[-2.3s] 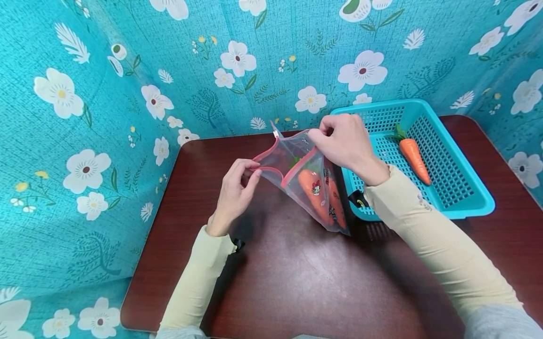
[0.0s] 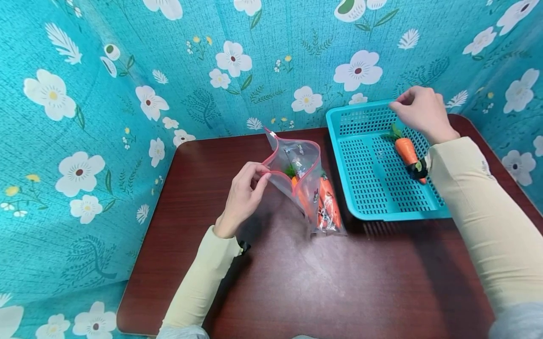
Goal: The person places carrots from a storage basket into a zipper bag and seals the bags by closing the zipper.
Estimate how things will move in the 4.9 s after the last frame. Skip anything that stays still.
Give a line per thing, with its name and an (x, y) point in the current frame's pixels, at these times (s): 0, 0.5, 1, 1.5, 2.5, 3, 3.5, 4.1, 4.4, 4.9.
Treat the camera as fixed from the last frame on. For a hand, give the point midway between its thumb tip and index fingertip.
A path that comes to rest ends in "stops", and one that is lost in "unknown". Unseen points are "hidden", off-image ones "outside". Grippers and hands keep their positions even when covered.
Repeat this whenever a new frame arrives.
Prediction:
orange carrot with green leaves: (407, 153) (407, 153) (408, 156) (409, 158) (403, 161) (398, 162) stops
right hand: (402, 103) (402, 122) (404, 134) (403, 137) (401, 149) (399, 156) stops

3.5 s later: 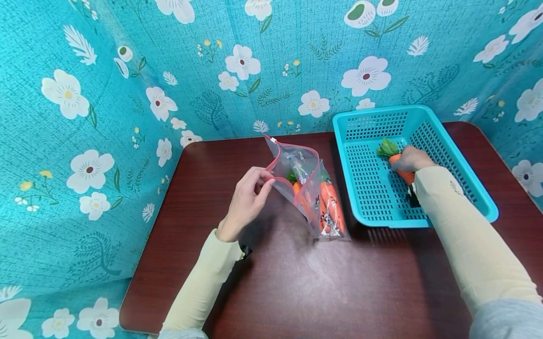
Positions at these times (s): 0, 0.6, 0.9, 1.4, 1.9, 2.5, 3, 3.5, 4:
orange carrot with green leaves: (403, 169) (403, 168) (403, 169) (402, 167) (399, 167) (396, 165) (395, 163) (393, 158) (390, 153)
right hand: (404, 165) (404, 165) (404, 165) (404, 162) (400, 157) (397, 151) (395, 149) (393, 141) (392, 133)

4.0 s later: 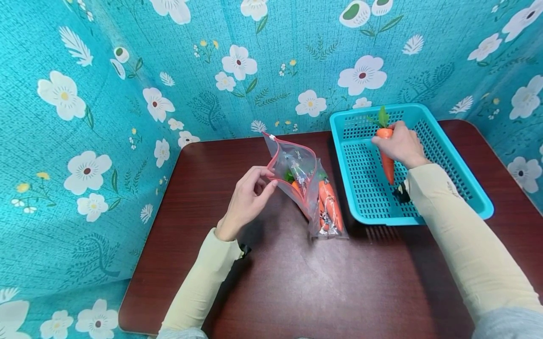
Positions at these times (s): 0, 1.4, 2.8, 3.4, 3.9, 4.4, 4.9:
orange carrot with green leaves: (387, 152) (367, 143) (351, 137) (344, 131) (338, 129) (332, 126) (322, 129)
right hand: (389, 132) (367, 121) (354, 113) (349, 108) (345, 105) (341, 101) (329, 105)

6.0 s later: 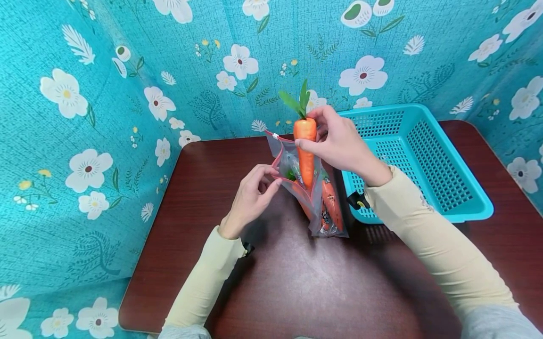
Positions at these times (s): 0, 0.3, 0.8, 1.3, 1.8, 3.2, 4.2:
clear zipper bag with red seal: (312, 190) (312, 190) (312, 189) (311, 187) (310, 182) (299, 206) (270, 205)
orange carrot with green leaves: (305, 148) (304, 153) (297, 177) (297, 177) (310, 185) hidden hidden
left hand: (283, 179) (283, 180) (284, 179) (283, 179) (276, 170) (273, 165) (261, 165)
right hand: (308, 130) (306, 135) (303, 142) (318, 155) (330, 147) (279, 201) (287, 147)

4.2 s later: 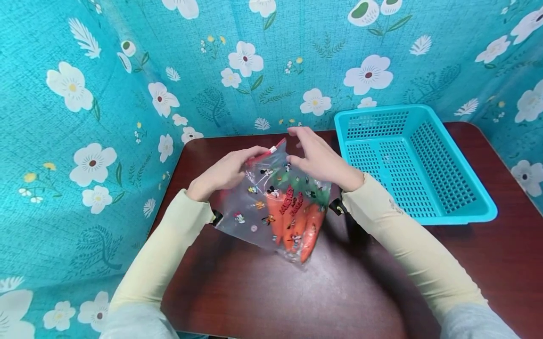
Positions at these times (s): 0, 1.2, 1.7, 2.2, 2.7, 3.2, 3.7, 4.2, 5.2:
clear zipper bag with red seal: (273, 202) (273, 172) (280, 176) (281, 177) (281, 177) (281, 177) (281, 177) (280, 176) (277, 176)
left hand: (264, 162) (295, 133) (307, 138) (308, 139) (307, 139) (307, 138) (306, 137) (303, 136) (287, 133)
right hand: (291, 145) (308, 135) (308, 138) (310, 137) (311, 137) (312, 137) (313, 137) (316, 137) (319, 136)

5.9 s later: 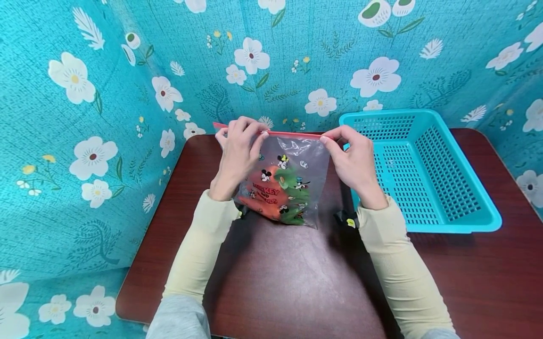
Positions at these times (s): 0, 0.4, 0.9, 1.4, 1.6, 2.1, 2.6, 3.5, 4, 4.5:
clear zipper bag with red seal: (277, 176) (277, 176) (276, 176) (274, 176) (275, 176) (274, 175) (272, 175) (275, 178) (279, 186) (282, 187)
left hand: (272, 131) (262, 131) (250, 131) (238, 130) (234, 130) (223, 131) (218, 130) (244, 186) (247, 194) (246, 189)
right hand: (328, 137) (330, 136) (332, 136) (333, 135) (333, 134) (336, 134) (326, 144) (316, 170) (323, 182) (328, 186)

